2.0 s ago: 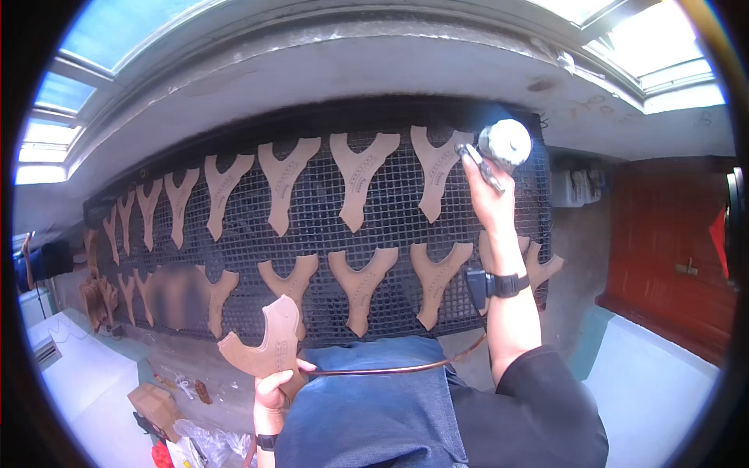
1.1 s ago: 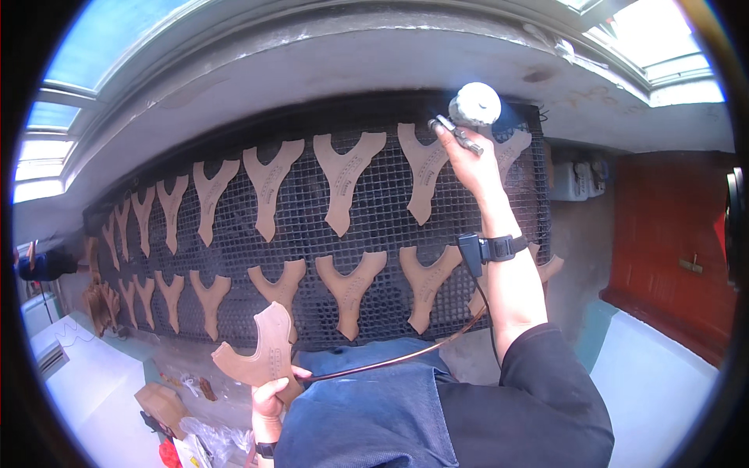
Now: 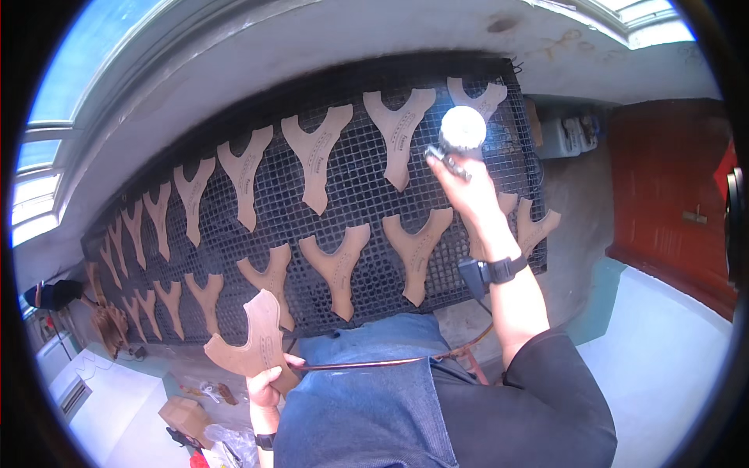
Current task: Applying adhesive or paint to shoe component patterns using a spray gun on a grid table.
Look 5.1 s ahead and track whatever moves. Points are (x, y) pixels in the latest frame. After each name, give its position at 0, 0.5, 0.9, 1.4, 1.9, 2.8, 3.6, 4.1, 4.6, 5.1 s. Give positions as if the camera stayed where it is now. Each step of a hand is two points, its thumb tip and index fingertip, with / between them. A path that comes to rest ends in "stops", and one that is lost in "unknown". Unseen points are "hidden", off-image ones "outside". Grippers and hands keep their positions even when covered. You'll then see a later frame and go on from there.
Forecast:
metal spray gun with round cup: (459, 138) (486, 74) (467, 128) (440, 169) (369, 162) (332, 86) (348, 223) (380, 117) (394, 108) (327, 246)
tan Y-shaped shoe pattern piece: (258, 347) (261, 354) (256, 362) (224, 373) (201, 366) (205, 357) (200, 349) (202, 353) (199, 357) (185, 363)
reddish-brown air hose: (396, 362) (413, 328) (392, 366) (329, 389) (290, 387) (290, 356) (294, 379) (302, 365) (292, 365) (258, 391)
left hand: (276, 372)/(280, 342) (281, 377)/(282, 349) (274, 383)/(275, 352) (238, 394)/(240, 363) (213, 386)/(214, 354) (218, 377)/(223, 348) (213, 372)/(217, 339) (215, 375)/(219, 343) (211, 377)/(216, 350) (194, 381)/(199, 357)
right hand: (432, 162)/(439, 169) (456, 88)/(461, 91) (438, 149)/(444, 150) (400, 190)/(414, 185) (330, 188)/(347, 178) (302, 115)/(320, 113) (322, 249)/(336, 245) (349, 142)/(366, 144) (353, 130)/(373, 126) (299, 264)/(317, 255)

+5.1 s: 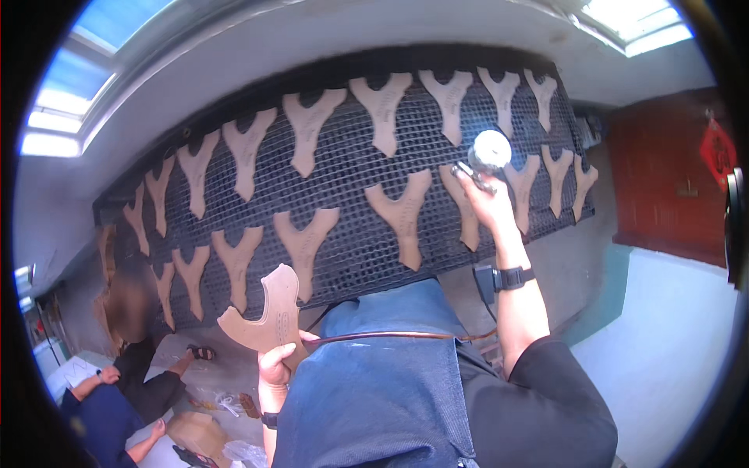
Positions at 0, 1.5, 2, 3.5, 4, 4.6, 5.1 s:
metal spray gun with round cup: (485, 159) (394, 58) (418, 159) (436, 107) (417, 206) (391, 132) (359, 137)
tan Y-shaped shoe pattern piece: (272, 325) (249, 322) (244, 312) (239, 326) (198, 350) (206, 332) (202, 328)
reddish-brown air hose: (401, 335) (384, 285) (379, 318) (379, 320) (304, 372) (277, 311) (283, 330)
left hand: (289, 349)/(293, 317) (269, 342)/(269, 310) (261, 334)/(267, 308) (256, 349)/(259, 317) (209, 370)/(217, 341) (220, 346)/(227, 335) (214, 345)/(229, 339)
right hand: (459, 175)/(463, 175) (376, 79)/(384, 83) (395, 183)/(401, 184) (413, 130)/(421, 134) (384, 224)/(392, 219) (372, 153)/(371, 158) (336, 161)/(344, 158)

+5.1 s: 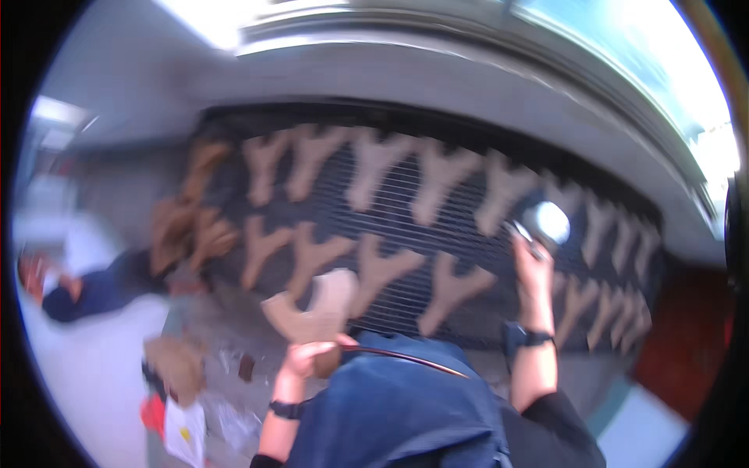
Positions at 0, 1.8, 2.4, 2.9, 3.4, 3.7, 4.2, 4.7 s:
metal spray gun with round cup: (542, 229) (519, 226) (542, 216) (579, 179) (561, 222) (526, 251) (490, 232) (501, 169)
tan Y-shaped shoe pattern piece: (321, 322) (318, 316) (319, 314) (315, 318) (293, 321) (254, 308) (239, 288) (246, 283)
reddish-brown air hose: (415, 359) (433, 371) (443, 368) (460, 347) (381, 361) (335, 329) (313, 326) (346, 336)
left hand: (330, 345)/(347, 344) (327, 341)/(340, 326) (328, 341)/(338, 317) (327, 344)/(333, 316) (303, 344)/(321, 343) (260, 329)/(274, 319) (245, 311)/(261, 311) (249, 307)/(267, 288)
right hand: (517, 238)/(518, 236) (497, 237)/(499, 245) (519, 226)/(519, 232) (558, 182)/(558, 187) (532, 228)/(533, 228) (499, 253)/(496, 256) (458, 238)/(458, 241) (468, 172)/(475, 178)

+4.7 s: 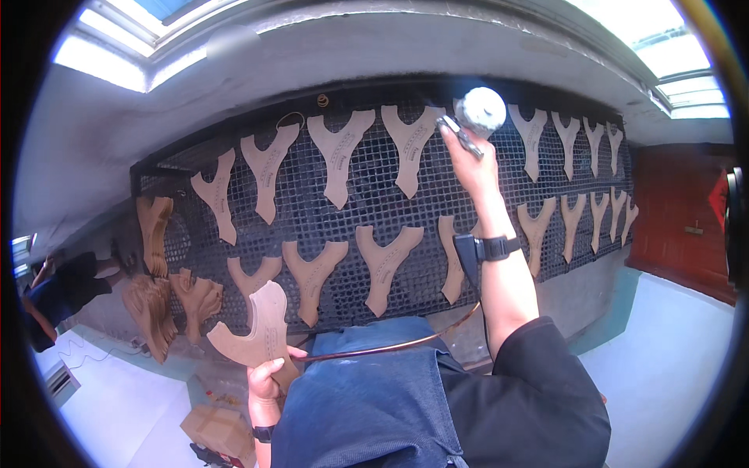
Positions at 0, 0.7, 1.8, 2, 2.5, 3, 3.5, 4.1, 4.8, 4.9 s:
metal spray gun with round cup: (475, 119) (463, 89) (454, 186) (461, 150) (492, 97) (457, 185) (397, 156) (392, 99) (368, 151) (366, 180)
tan Y-shaped shoe pattern piece: (262, 340) (261, 343) (258, 340) (259, 342) (259, 351) (238, 360) (209, 359) (214, 352) stops
reddish-brown air hose: (396, 347) (403, 322) (389, 360) (397, 353) (402, 328) (354, 372) (312, 377) (324, 347) (320, 361) (320, 363)
left hand: (280, 365)/(284, 333) (281, 366)/(282, 333) (275, 364)/(281, 336) (276, 364)/(285, 342) (276, 371)/(287, 352) (252, 380)/(264, 363) (223, 380)/(228, 352) (227, 371)/(233, 347) (228, 374)/(239, 356) (226, 371)/(238, 354)
right hand: (445, 132)/(450, 136) (434, 102)/(441, 112) (430, 207)/(437, 214) (437, 171)/(444, 179) (465, 108)/(470, 113) (427, 204)/(437, 202) (361, 176)/(372, 171) (362, 121)/(375, 122) (342, 181)/(355, 185) (341, 206)/(351, 205)

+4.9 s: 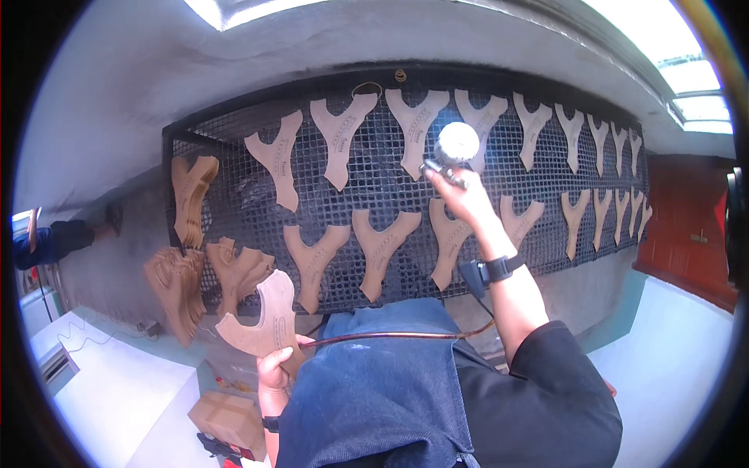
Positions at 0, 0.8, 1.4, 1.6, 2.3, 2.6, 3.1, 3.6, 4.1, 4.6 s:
metal spray gun with round cup: (453, 152) (473, 112) (502, 103) (475, 128) (400, 150) (367, 87) (389, 68) (366, 114) (376, 186) (410, 95)
tan Y-shaped shoe pattern piece: (269, 331) (270, 326) (269, 332) (261, 335) (216, 344) (220, 341) (216, 333) stops
reddish-brown air hose: (404, 335) (415, 328) (411, 325) (397, 343) (320, 370) (322, 342) (326, 315) (327, 337) (326, 349) (336, 333)
left hand: (286, 352)/(297, 332) (288, 348)/(290, 316) (286, 353)/(292, 326) (277, 357)/(286, 329) (229, 365)/(236, 334) (232, 360)/(240, 329) (228, 350)/(238, 324) (228, 353)/(240, 328) (223, 348)/(235, 324) (228, 351)/(235, 322)
right hand: (429, 174)/(433, 176) (450, 132)/(454, 139) (471, 112)/(476, 118) (449, 150)/(455, 155) (365, 172)/(376, 175) (339, 112)/(356, 117) (357, 88)/(373, 96) (341, 145)/(360, 149) (351, 213)/(368, 216) (380, 114)/(394, 124)

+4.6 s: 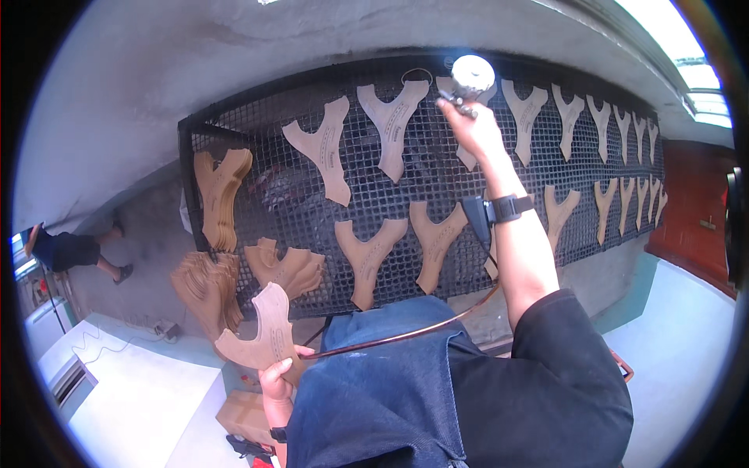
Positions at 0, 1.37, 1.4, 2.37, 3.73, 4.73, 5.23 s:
metal spray gun with round cup: (468, 84) (426, 174) (427, 167) (360, 81) (385, 175) (402, 74) (405, 220)
tan Y-shaped shoe pattern piece: (267, 344) (239, 367) (237, 367) (242, 367) (238, 360) (246, 373) (250, 377)
reddish-brown air hose: (412, 333) (351, 368) (350, 367) (349, 343) (354, 362) (355, 342) (361, 368)
left hand: (287, 365)/(287, 330) (254, 385)/(253, 350) (253, 385)/(252, 350) (257, 384)/(268, 361) (254, 378)/(262, 350) (264, 387)/(271, 363) (270, 395)/(269, 362)
right hand: (440, 103)/(449, 113) (394, 197)/(408, 199) (395, 190)/(409, 193) (335, 112)/(353, 110) (362, 210)/(379, 208) (371, 98)/(388, 104) (383, 253)/(398, 246)

